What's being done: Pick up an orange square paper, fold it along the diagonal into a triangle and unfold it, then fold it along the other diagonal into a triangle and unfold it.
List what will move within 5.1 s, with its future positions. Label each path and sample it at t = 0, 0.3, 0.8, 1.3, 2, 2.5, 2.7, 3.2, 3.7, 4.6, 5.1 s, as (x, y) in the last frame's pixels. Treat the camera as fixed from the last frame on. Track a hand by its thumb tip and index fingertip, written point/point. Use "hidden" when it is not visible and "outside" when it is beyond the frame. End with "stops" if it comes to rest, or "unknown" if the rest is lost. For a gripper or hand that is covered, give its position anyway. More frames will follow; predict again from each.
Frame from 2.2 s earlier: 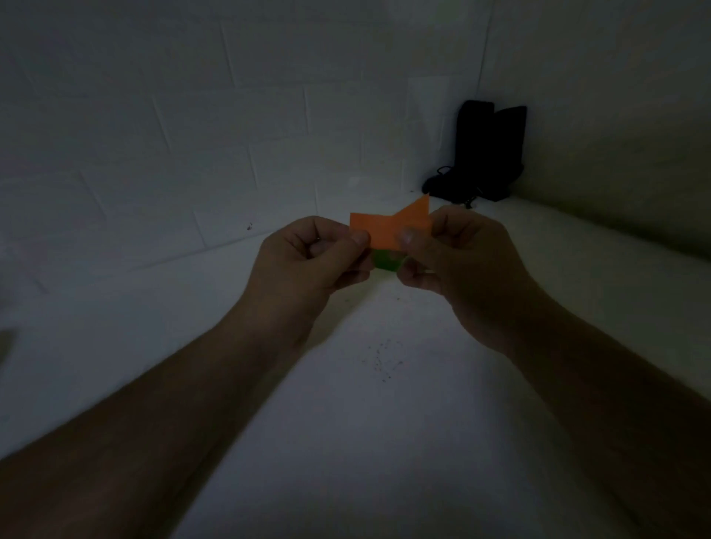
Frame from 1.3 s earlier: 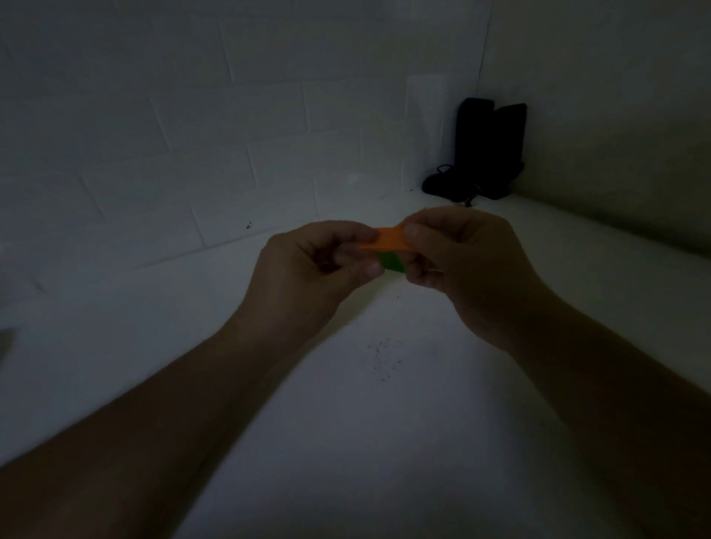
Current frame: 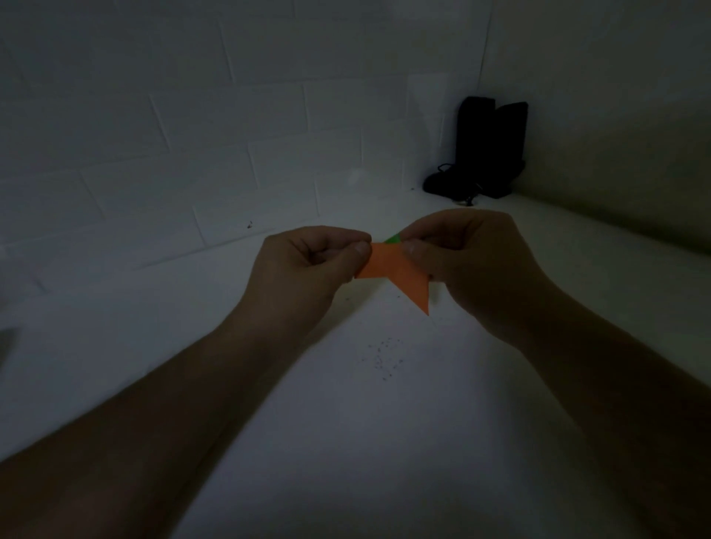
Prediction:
orange square paper: (394, 264) (395, 272) (402, 279) (413, 303) (404, 296) (396, 292) (394, 289) (382, 274) (383, 304) (386, 302) (390, 294)
left hand: (360, 247)/(365, 239) (365, 253)/(370, 248) (362, 261)/(371, 271) (380, 269)/(382, 289) (372, 270)/(373, 284) (363, 266)/(360, 284) (362, 263)/(360, 281) (351, 254)/(352, 269) (378, 274)/(376, 246) (369, 275)/(368, 236) (372, 274)/(363, 231)
right hand: (406, 242)/(403, 235) (401, 253)/(398, 241) (408, 259)/(402, 235) (390, 278)/(385, 241) (395, 274)/(399, 231) (399, 270)/(400, 230) (400, 265)/(401, 228) (397, 260)/(399, 232) (388, 284)/(388, 234) (393, 283)/(391, 226) (401, 276)/(398, 222)

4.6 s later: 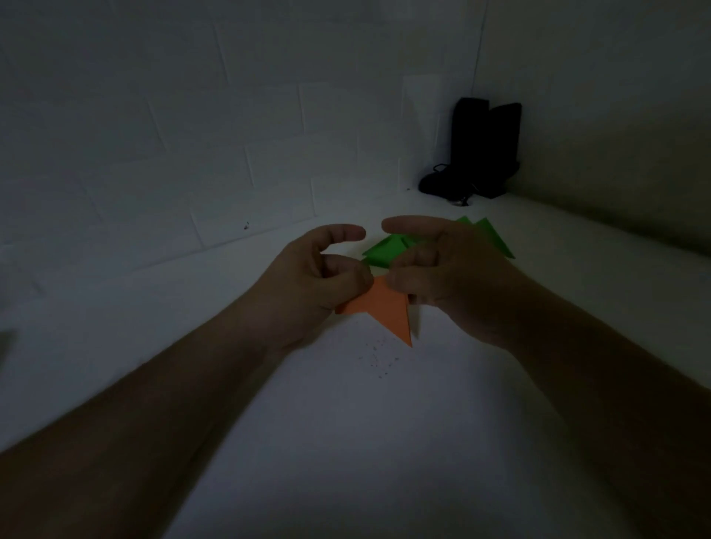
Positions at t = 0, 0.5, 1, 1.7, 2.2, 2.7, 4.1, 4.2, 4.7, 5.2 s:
orange square paper: (381, 301) (385, 294) (385, 294) (389, 296) (386, 275) (385, 279) (376, 283) (363, 279) (378, 265) (368, 250)
left hand: (365, 274)/(363, 236) (367, 273)/(358, 231) (368, 276)/(359, 235) (363, 280)/(363, 252) (364, 274)/(373, 275) (364, 279)/(371, 267) (365, 260)/(364, 235) (360, 254)/(353, 226) (354, 243)/(371, 236) (351, 266)/(360, 248)
right hand: (388, 282)/(386, 226) (396, 276)/(393, 222) (393, 278)/(390, 225) (400, 277)/(391, 226) (406, 267)/(400, 216) (392, 243)/(380, 240) (383, 297)/(376, 274) (378, 287)/(383, 286) (385, 256)/(394, 263) (410, 266)/(378, 275)

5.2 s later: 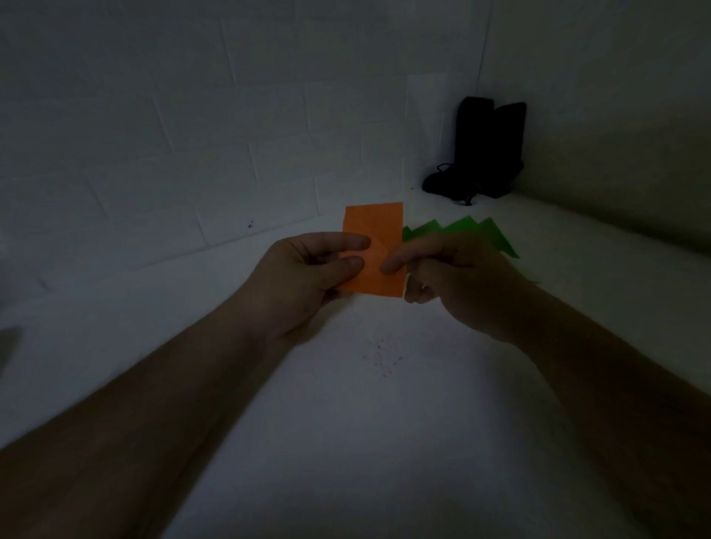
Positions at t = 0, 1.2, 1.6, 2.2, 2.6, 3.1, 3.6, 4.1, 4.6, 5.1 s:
orange square paper: (373, 249) (387, 216) (387, 218) (384, 236) (392, 243) (389, 238) (387, 262) (389, 271) (399, 296) (403, 267)
left hand: (356, 264)/(365, 246) (369, 258)/(364, 244) (364, 260)/(344, 243) (369, 275)/(376, 268) (372, 274)/(383, 270) (371, 274)/(375, 264) (358, 280)/(378, 269) (360, 261)/(357, 229) (377, 267)/(375, 240) (362, 269)/(373, 263)
right hand: (415, 265)/(384, 274) (399, 251)/(405, 249) (402, 250)/(421, 240) (392, 259)/(403, 223) (382, 271)/(391, 227) (396, 261)/(411, 214) (396, 260)/(398, 190) (380, 297)/(372, 247) (383, 311)/(381, 294) (385, 292)/(389, 278)

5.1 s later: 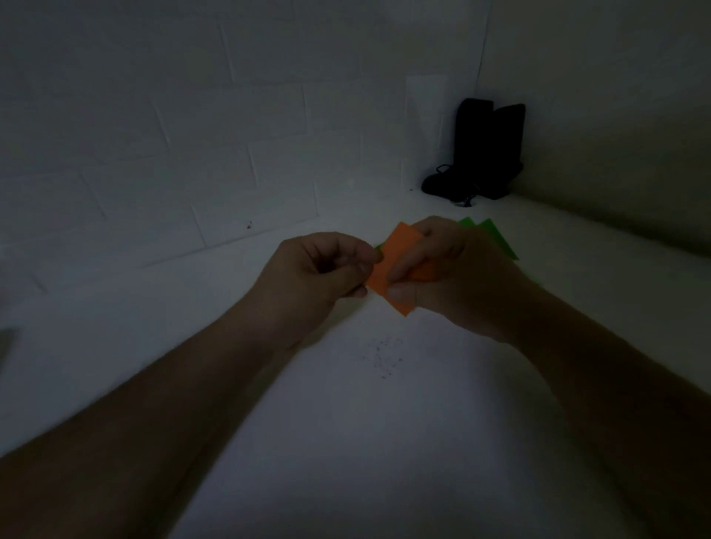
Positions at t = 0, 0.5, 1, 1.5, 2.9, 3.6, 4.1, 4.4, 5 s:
orange square paper: (402, 268) (403, 271) (399, 282) (397, 279) (402, 278) (407, 273) (399, 292) (400, 293) (400, 300)
left hand: (361, 270)/(372, 264) (362, 272)/(379, 262) (364, 284)/(388, 268) (365, 298)/(386, 276) (363, 306)/(388, 252) (373, 271)/(378, 254) (370, 267)/(377, 255) (372, 267)/(377, 255) (375, 269)/(376, 263)
right hand: (384, 293)/(389, 279) (390, 294)/(382, 269) (391, 304)/(371, 282) (382, 315)/(375, 299) (380, 297)/(386, 285) (384, 266)/(401, 261) (388, 266)/(387, 258) (392, 268)/(396, 260) (391, 273)/(391, 262)

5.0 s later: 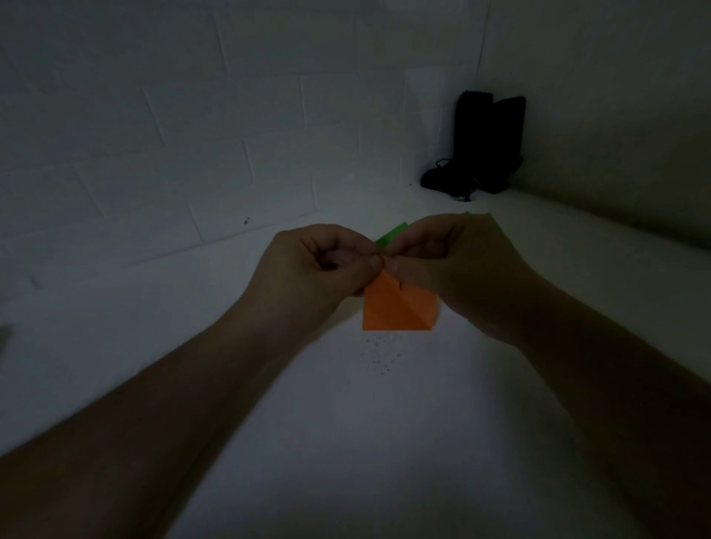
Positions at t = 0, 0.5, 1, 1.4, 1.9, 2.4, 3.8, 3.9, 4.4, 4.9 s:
orange square paper: (399, 296) (404, 295) (401, 301) (399, 308) (398, 316) (390, 324) (396, 343) (397, 348) (386, 322) (354, 262)
left hand: (373, 264)/(374, 258) (359, 263)/(375, 256) (364, 262)/(371, 247) (369, 265)/(374, 235) (381, 276)/(375, 236) (377, 281)/(372, 237) (374, 300)/(383, 229) (373, 304)/(384, 230) (380, 303)/(376, 235) (357, 267)/(336, 212)
right hand: (389, 268)/(389, 257) (393, 266)/(392, 255) (398, 275)/(388, 252) (388, 284)/(378, 259) (387, 294)/(380, 249) (380, 303)/(369, 252) (393, 298)/(373, 253) (391, 305)/(369, 255) (389, 282)/(379, 226) (398, 276)/(389, 269)

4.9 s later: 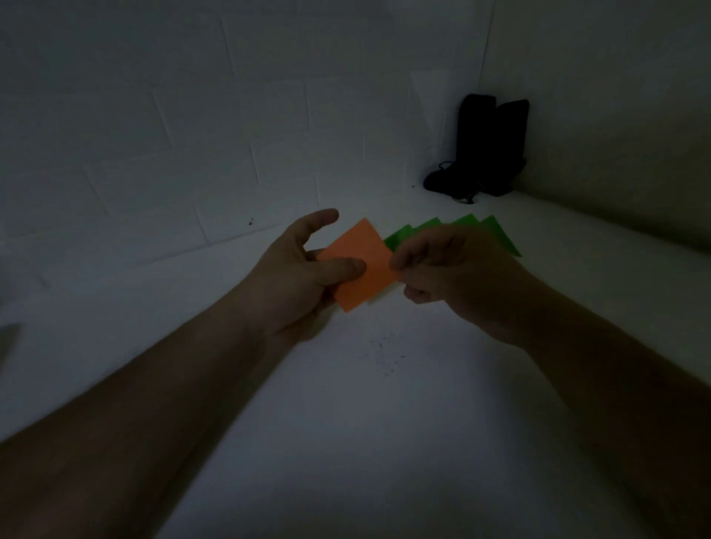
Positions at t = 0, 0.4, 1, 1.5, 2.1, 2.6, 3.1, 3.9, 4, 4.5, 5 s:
orange square paper: (359, 263) (363, 257) (383, 255) (384, 249) (377, 252) (380, 256) (372, 254) (365, 269) (362, 268) (368, 259) (375, 250)
left hand: (362, 268)/(341, 214) (366, 268)/(377, 252) (374, 250)/(382, 261) (375, 262)/(373, 260) (378, 266)/(373, 245) (380, 273)/(377, 248) (374, 270)/(371, 242) (386, 292)/(374, 230) (385, 292)/(371, 226) (379, 280)/(352, 214) (376, 270)/(345, 215)
right hand: (402, 278)/(394, 271) (386, 278)/(391, 263) (411, 252)/(412, 241) (415, 252)/(416, 245) (384, 274)/(385, 240) (393, 287)/(390, 235) (400, 280)/(405, 227) (391, 297)/(395, 236) (390, 298)/(392, 235) (391, 282)/(399, 224) (400, 271)/(407, 215)

